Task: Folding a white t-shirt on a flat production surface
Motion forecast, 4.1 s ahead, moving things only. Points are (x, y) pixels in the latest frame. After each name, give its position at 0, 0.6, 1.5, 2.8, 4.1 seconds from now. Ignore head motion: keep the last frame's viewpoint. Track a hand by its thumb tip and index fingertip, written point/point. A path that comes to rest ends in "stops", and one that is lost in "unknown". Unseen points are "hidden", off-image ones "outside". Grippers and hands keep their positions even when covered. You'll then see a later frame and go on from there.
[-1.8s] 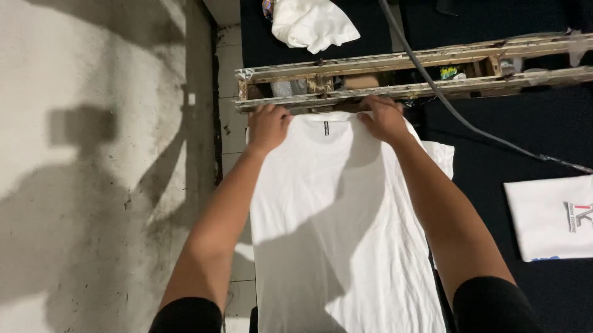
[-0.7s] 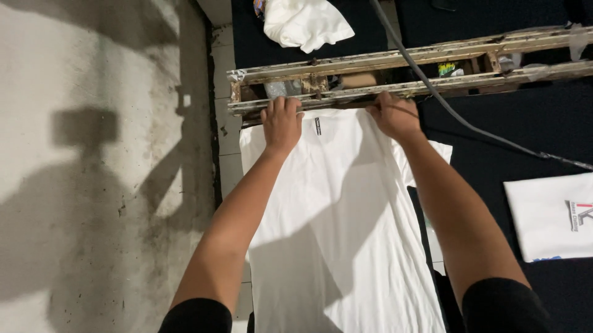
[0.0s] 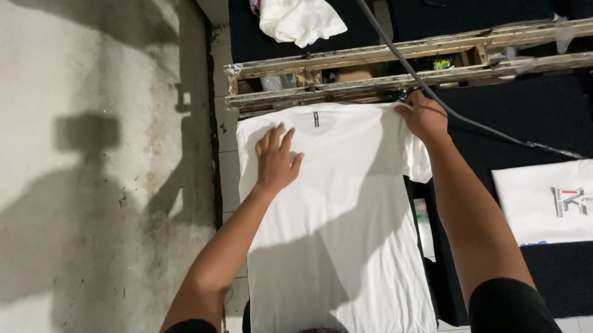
white t-shirt with black neck label: (332, 222) (329, 219) (329, 225) (335, 257) (332, 245)
left hand: (301, 156)/(294, 132) (273, 264)/(251, 249) (252, 267)/(241, 264) outside outside/(247, 319)
right hand: (397, 111)/(408, 106) (388, 198)/(407, 196) (414, 220)/(412, 204) outside/(427, 326) outside/(440, 323)

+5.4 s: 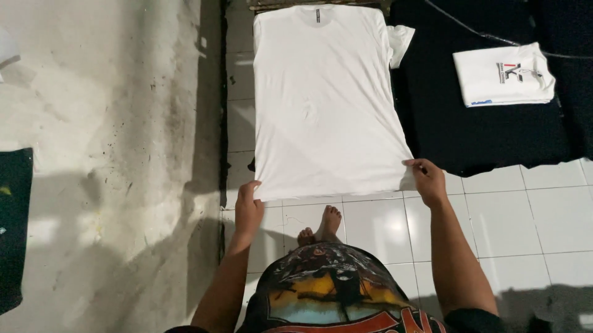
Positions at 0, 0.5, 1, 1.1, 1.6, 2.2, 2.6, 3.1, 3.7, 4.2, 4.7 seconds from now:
white t-shirt with black neck label: (326, 105) (326, 103) (328, 89) (328, 89) (326, 91) (324, 93) (325, 92) (324, 92) (325, 95) (328, 82) (325, 88)
left hand: (253, 199)/(260, 184) (255, 198)/(263, 187) (273, 147)/(276, 142) (281, 124)/(283, 118) (289, 24)/(289, 15) (267, 11)/(266, 11) (276, 10)/(272, 8) (270, 6)/(268, 4) (304, 4)/(301, 1) (325, 14)/outside (354, 29)/(346, 10)
right hand: (415, 168)/(406, 163) (409, 173)/(405, 168) (419, 136)/(421, 129) (417, 110)/(419, 101) (383, 18)/(381, 4) outside (372, 1)/outside (373, 2)/outside (333, 1)/outside (331, 19)/outside (389, 16)/(386, 8)

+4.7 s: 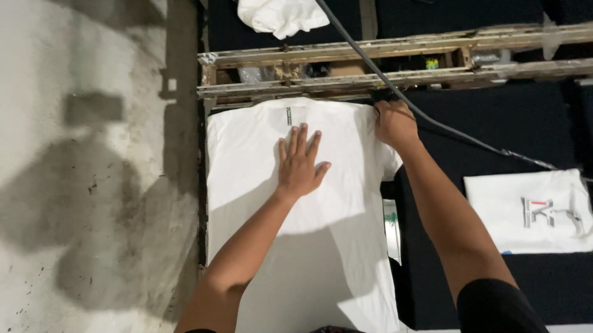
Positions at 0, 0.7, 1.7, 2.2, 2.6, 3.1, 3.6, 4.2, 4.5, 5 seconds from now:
white t-shirt with black neck label: (296, 213) (296, 213) (297, 222) (293, 223) (291, 235) (298, 236) (298, 234) (290, 228) stops
left hand: (329, 163)/(319, 134) (330, 165)/(319, 134) (267, 311)/(257, 270) outside/(249, 315) outside outside outside/(213, 332) outside (173, 288)/(174, 272) (275, 289)/(294, 262)
right hand: (380, 119)/(377, 106) (365, 121)/(379, 118) (309, 244)/(321, 220) (346, 298)/(362, 286) outside outside outside (293, 310)/(322, 307) (199, 294)/(211, 264) (304, 255)/(334, 241)

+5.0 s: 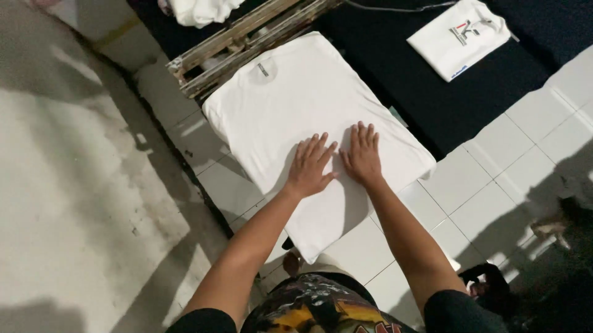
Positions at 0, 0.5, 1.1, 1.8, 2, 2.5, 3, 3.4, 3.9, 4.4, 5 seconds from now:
white t-shirt with black neck label: (313, 139) (313, 139) (308, 136) (305, 124) (306, 126) (309, 129) stops
left hand: (336, 173)/(336, 143) (349, 98)/(357, 85) (342, 60)/(346, 60) (360, 78)/(361, 80) (362, 75)/(359, 75) (352, 67)/(353, 67) (352, 65)/(354, 64) (349, 113)/(365, 87) (303, 76)/(308, 49) (281, 140)/(298, 116) (241, 138)/(251, 106)
right hand: (340, 150)/(353, 127) (359, 144)/(387, 132) (366, 139)/(392, 137) (360, 137)/(388, 137) (360, 137)/(388, 138) (361, 136)/(389, 136) (361, 136)/(388, 136) (361, 135)/(389, 136) (362, 143)/(390, 142) (285, 139)/(309, 129) (284, 190)/(315, 195)

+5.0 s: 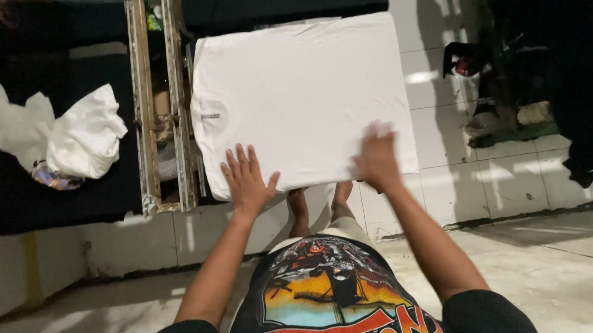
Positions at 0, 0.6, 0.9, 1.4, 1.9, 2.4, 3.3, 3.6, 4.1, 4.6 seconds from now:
left hand: (279, 174)/(251, 147) (261, 180)/(242, 160) (242, 187)/(207, 179) (254, 144)/(219, 128) (256, 143)/(207, 130) (244, 125)/(207, 108) (238, 184)/(209, 170) (275, 153)/(255, 128) (270, 169)/(239, 141) (262, 74)/(239, 48)
right hand: (349, 161)/(368, 135) (395, 166)/(415, 147) (340, 160)/(352, 134) (229, 126)/(211, 106) (210, 70)/(193, 45) (213, 104)/(197, 81) (304, 114)/(309, 81) (308, 128)/(313, 106) (431, 132)/(458, 119) (305, 116)/(312, 89)

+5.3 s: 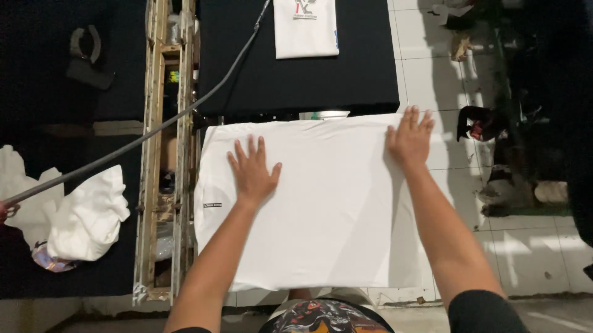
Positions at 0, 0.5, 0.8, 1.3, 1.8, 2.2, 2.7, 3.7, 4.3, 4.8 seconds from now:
left hand: (280, 166)/(261, 139) (312, 136)/(309, 117) (350, 154)/(342, 126) (360, 174)/(359, 145) (336, 216)/(332, 187) (299, 250)/(271, 215) (296, 238)/(287, 211) (261, 286)/(242, 254) (283, 293)/(289, 274) (277, 294)/(287, 275)
right hand: (390, 127)/(408, 108) (357, 146)/(367, 124) (364, 148)/(363, 125) (360, 172)/(363, 145) (328, 202)/(331, 185) (388, 212)/(407, 191) (312, 236)/(315, 208) (417, 282)/(442, 267) (331, 286)/(329, 271) (327, 284)/(323, 271)

